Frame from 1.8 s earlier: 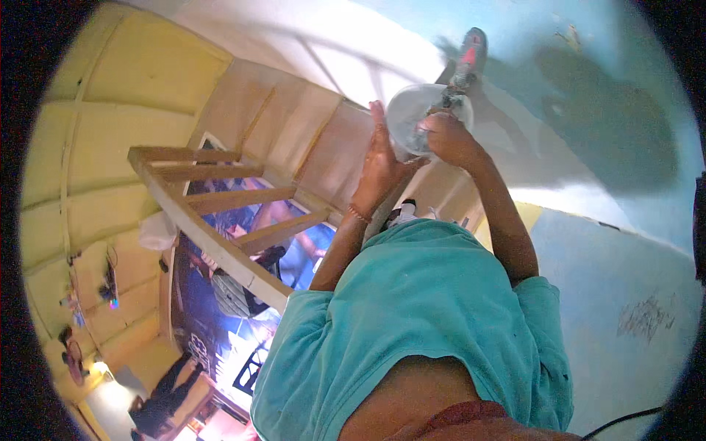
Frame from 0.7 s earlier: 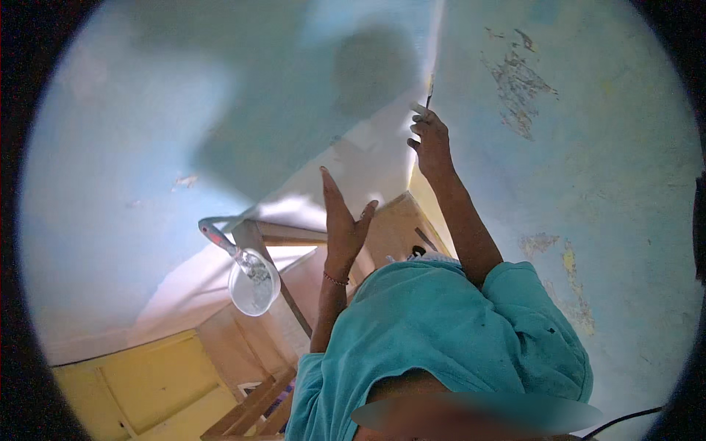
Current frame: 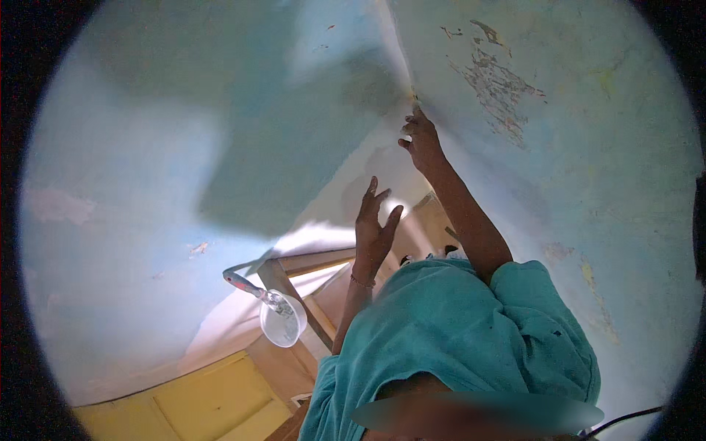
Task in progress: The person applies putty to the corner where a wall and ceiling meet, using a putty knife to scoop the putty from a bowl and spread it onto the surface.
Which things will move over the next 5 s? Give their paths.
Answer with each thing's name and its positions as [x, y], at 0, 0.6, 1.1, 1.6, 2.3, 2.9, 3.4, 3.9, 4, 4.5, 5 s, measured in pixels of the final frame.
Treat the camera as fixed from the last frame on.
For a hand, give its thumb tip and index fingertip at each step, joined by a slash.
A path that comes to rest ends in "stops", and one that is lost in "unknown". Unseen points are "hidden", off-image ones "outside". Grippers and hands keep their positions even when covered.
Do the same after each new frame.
dab of white putty: [415, 106] [404, 91] [410, 107] [409, 98] [416, 109] [415, 101] [411, 87] [413, 107] [414, 106] [409, 99] [407, 92]
left hand: [398, 209]/[385, 186] [379, 206]/[371, 189] [380, 209]/[373, 189] [384, 206]/[376, 188] [384, 209]/[378, 190] [383, 210]/[375, 190] [381, 211]/[372, 190] [385, 211]/[379, 191] [385, 211]/[379, 191] [382, 213]/[375, 194] [378, 218]/[372, 199]
right hand: [407, 117]/[406, 109] [402, 102]/[403, 89] [404, 117]/[404, 107] [403, 104]/[404, 96] [409, 113]/[408, 107] [408, 109]/[410, 96] [408, 100]/[409, 84] [409, 113]/[412, 106] [408, 111]/[410, 102] [400, 99]/[397, 94] [404, 96]/[401, 88]

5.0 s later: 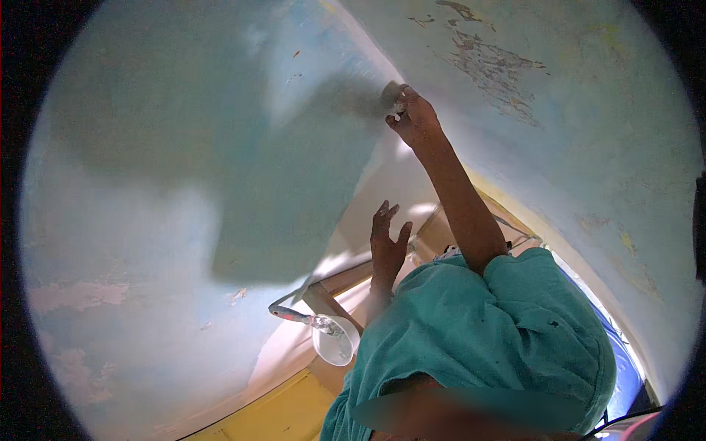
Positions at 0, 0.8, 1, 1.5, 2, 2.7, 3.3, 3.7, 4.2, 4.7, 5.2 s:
dab of white putty: [402, 90] [407, 101] [406, 97] [422, 102] [425, 113] [415, 102] [425, 116] [417, 107] stops
left hand: [406, 224]/[396, 207] [418, 215]/[409, 197] [417, 213]/[407, 196] [427, 210]/[415, 190] [431, 211]/[418, 192] [426, 219]/[410, 201] unknown
right hand: [399, 95]/[395, 88] [405, 107]/[403, 99] [399, 105]/[398, 95] [418, 116]/[417, 111] [425, 115]/[421, 113] [411, 98]/[408, 93] [424, 111]/[424, 113] [413, 100]/[406, 97] [424, 136]/[416, 107] [425, 138]/[417, 110] [431, 131]/[417, 105]

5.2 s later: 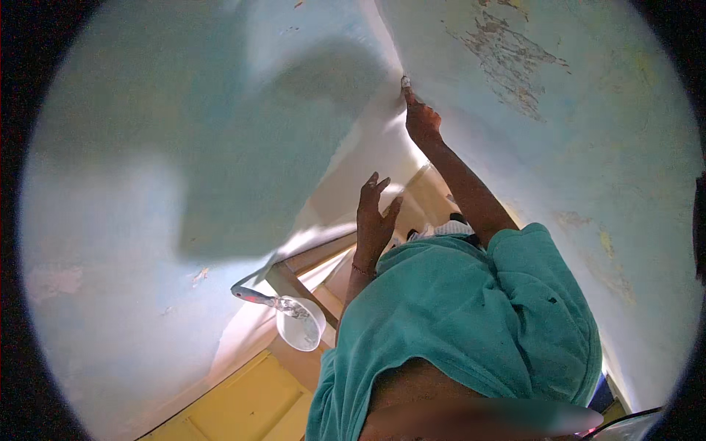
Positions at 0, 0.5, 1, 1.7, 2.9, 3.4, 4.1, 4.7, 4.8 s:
dab of white putty: [405, 82] [399, 92] [407, 85] [402, 77] [399, 70] [407, 69] [414, 66] stops
left hand: [398, 199]/[388, 181] [408, 198]/[398, 178] [401, 198]/[391, 178] [417, 176]/[407, 153] [415, 182]/[405, 160] [423, 174]/[410, 154] [426, 162]/[409, 142] [438, 137]/[419, 112] [437, 139]/[418, 115]
right hand: [415, 110]/[404, 81] [413, 117]/[403, 87] [412, 114]/[408, 84] [408, 108]/[403, 78] [411, 105]/[405, 72] [416, 110]/[412, 78] [422, 99]/[418, 72] stops

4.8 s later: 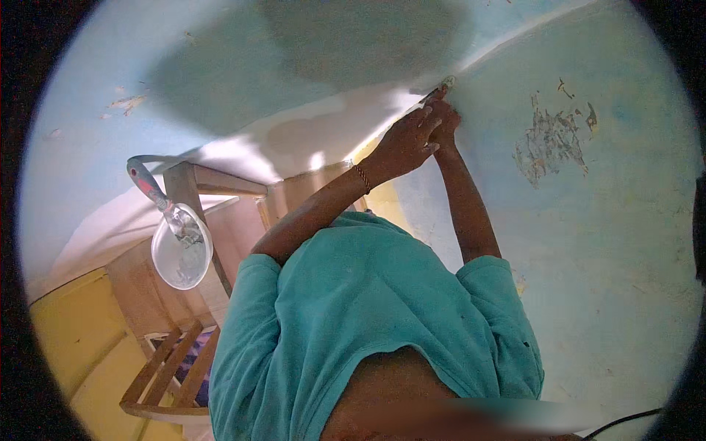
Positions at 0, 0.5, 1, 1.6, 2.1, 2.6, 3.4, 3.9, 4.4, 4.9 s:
left hand: [437, 145]/[439, 118] [430, 147]/[431, 121] [431, 140]/[435, 115] [448, 123]/[443, 100] [452, 112]/[442, 92] [448, 120]/[442, 95] [447, 117]/[442, 97] [446, 120]/[441, 97] [441, 119]/[437, 105] [446, 121]/[443, 102]
right hand: [423, 107]/[445, 90] [423, 114]/[437, 103] [421, 115]/[428, 109] [460, 97]/[451, 90] [463, 97]/[455, 89] [474, 104]/[464, 93] [466, 97]/[462, 95] [469, 105]/[462, 87] [460, 107]/[455, 106] [470, 104]/[466, 105]

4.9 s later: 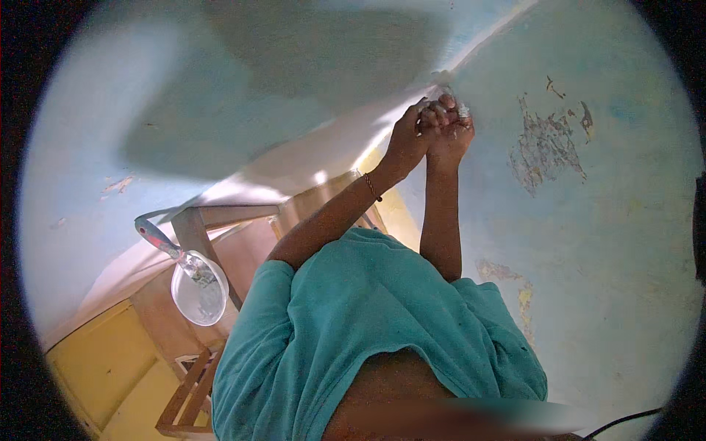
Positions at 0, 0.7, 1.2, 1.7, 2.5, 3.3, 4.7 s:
left hand: [436, 131]/[432, 111] [411, 131]/[409, 120] [397, 120]/[398, 100] [360, 149]/[360, 128] [279, 219]/[260, 204] [186, 324]/[169, 318] [227, 292]/[174, 303]
right hand: [460, 108]/[456, 110] [432, 100]/[429, 97] [408, 78]/[408, 72] [384, 100]/[383, 112] [279, 183]/[281, 191] [187, 307]/[197, 295] [223, 272]/[215, 271]

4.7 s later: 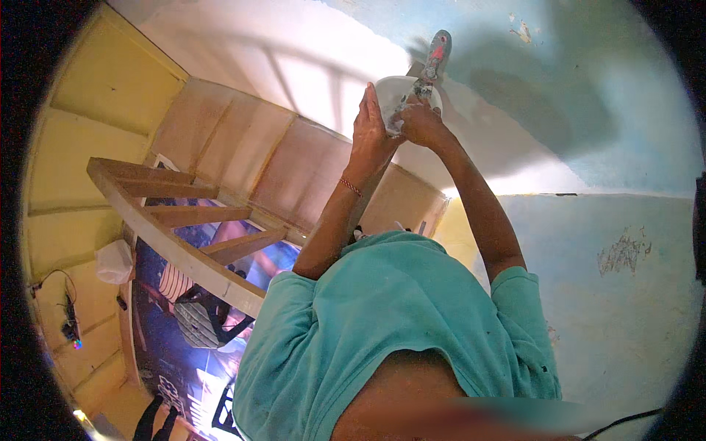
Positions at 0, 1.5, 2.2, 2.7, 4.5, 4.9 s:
dab of white putty: [398, 121] [563, 193] [560, 193] [557, 196] [566, 199] [574, 202]
left hand: [408, 138]/[367, 87] [522, 188]/[525, 168] [556, 199]/[554, 202] [558, 196]/[556, 199] [560, 200]/[559, 195] [565, 204]/[564, 203]
right hand: [406, 128]/[394, 121] [554, 197]/[559, 189] [555, 194]/[557, 190] [549, 192]/[556, 189] [566, 201]/[566, 193] [568, 200]/[572, 196]

